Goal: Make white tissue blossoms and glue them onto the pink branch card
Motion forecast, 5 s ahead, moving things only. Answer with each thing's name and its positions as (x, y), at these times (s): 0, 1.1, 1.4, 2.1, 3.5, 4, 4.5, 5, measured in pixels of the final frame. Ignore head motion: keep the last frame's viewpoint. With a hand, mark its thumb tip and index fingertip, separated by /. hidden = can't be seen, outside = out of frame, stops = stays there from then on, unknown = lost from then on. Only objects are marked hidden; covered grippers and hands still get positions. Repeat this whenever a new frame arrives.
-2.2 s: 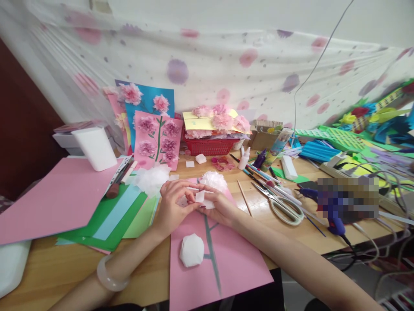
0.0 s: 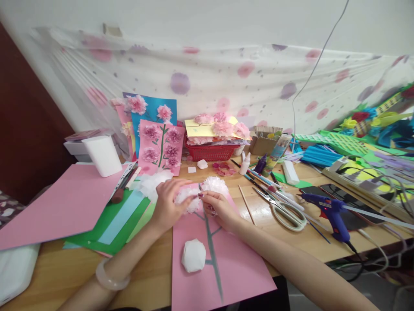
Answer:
left hand: (189, 193)/(188, 183) (196, 200)/(196, 195) (191, 192)/(192, 194) (153, 172)/(153, 170) (197, 200)/(190, 204) (194, 197)/(194, 190) (181, 182)/(179, 182) (176, 181)/(174, 181)

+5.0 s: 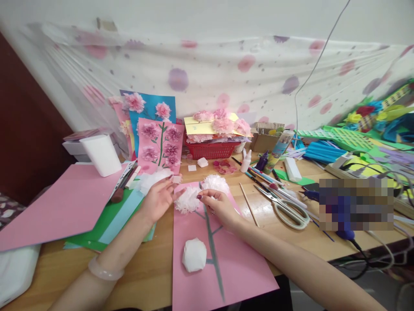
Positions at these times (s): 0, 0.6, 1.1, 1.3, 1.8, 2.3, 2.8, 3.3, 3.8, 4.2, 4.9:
small stack of white tissue squares: (201, 195) (213, 201) (209, 203) (208, 204) (207, 203) (204, 198) (208, 196) (198, 202) stops
left hand: (175, 180)/(174, 180) (171, 178)/(170, 176) (205, 209)/(205, 208) (199, 202)/(197, 207) (198, 202)/(190, 206) (197, 199)/(188, 202) (194, 191)/(180, 197) (206, 210)/(187, 206) (198, 195)/(195, 206) (203, 202)/(193, 202) (202, 203)/(192, 206)
right hand: (198, 197)/(198, 199) (205, 185)/(199, 191) (203, 189)/(195, 187) (203, 188)/(196, 190) (202, 193)/(198, 191) (203, 197)/(198, 188) (207, 192)/(206, 199) (200, 205)/(208, 211) (203, 204)/(210, 210) (204, 203)/(208, 209) (204, 206)/(208, 213)

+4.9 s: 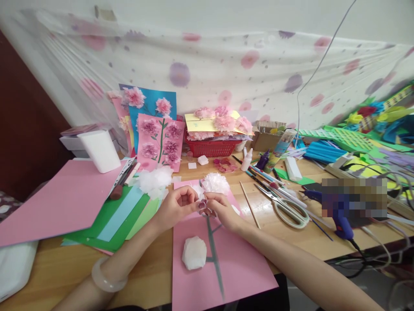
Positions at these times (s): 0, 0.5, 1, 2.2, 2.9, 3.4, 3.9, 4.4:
small stack of white tissue squares: (201, 200) (199, 204) (200, 202) (201, 196) (204, 192) (200, 199) (200, 197) (204, 195)
left hand: (203, 201)/(192, 204) (198, 204)/(196, 217) (197, 200)/(196, 213) (197, 193)/(196, 199) (179, 181)/(178, 186) (195, 197)/(193, 202) (191, 190)/(189, 194) (177, 181)/(176, 185)
right hand: (204, 204)/(209, 211) (205, 210)/(201, 216) (201, 204)/(202, 213) (205, 203)/(204, 204) (210, 195)/(212, 196) (203, 196)/(205, 205) (203, 200)/(205, 204) (206, 197)/(209, 201)

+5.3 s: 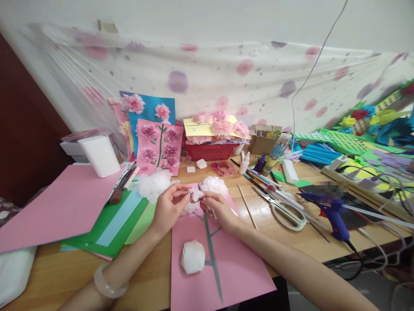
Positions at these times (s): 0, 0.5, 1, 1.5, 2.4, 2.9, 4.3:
left hand: (191, 193)/(188, 189) (192, 194)/(188, 189) (180, 189)/(181, 180) (193, 197)/(192, 200) (194, 199)/(190, 201) (191, 199)/(196, 195) (191, 196)/(192, 195)

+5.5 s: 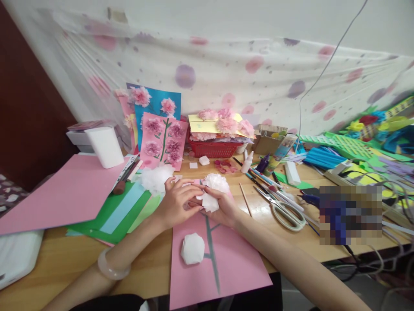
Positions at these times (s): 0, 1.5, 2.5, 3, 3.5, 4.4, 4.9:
small stack of white tissue squares: (209, 201) (199, 190) (199, 192) (200, 188) (200, 189) (201, 189) (207, 186)
left hand: (200, 205)/(204, 197) (194, 186)/(196, 188) (196, 193)/(197, 194) (195, 192)/(193, 194) (187, 188)/(186, 191) (193, 186)/(192, 186) (171, 174)/(167, 169)
right hand: (202, 187)/(196, 186) (203, 188)/(204, 193) (201, 192)/(198, 192) (205, 189)/(200, 192) unknown

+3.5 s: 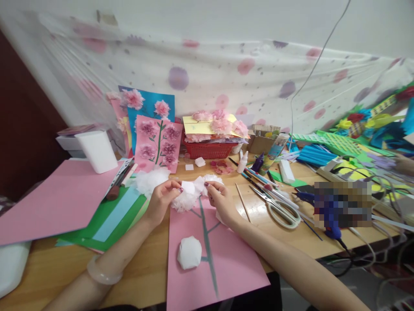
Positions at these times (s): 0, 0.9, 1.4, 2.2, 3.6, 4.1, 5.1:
left hand: (182, 191)/(181, 193) (188, 188)/(188, 188) (165, 177)/(161, 172) (191, 190)/(184, 190) (190, 189)/(192, 190) (162, 172)/(163, 174) (190, 192)/(190, 192)

